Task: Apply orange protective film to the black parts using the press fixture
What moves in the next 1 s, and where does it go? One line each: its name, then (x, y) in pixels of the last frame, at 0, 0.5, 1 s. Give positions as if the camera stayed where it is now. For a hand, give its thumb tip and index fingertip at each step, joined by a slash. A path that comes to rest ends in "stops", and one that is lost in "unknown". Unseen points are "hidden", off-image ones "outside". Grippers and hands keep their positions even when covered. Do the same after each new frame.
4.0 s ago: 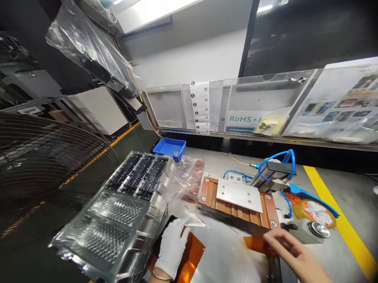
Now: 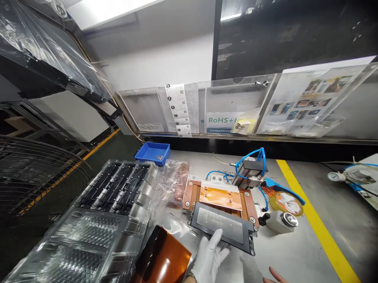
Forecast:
black rectangular plastic part: (222, 228) (221, 201) (221, 196)
left hand: (216, 230)/(218, 227) (214, 213)/(216, 210) (221, 209)/(224, 201)

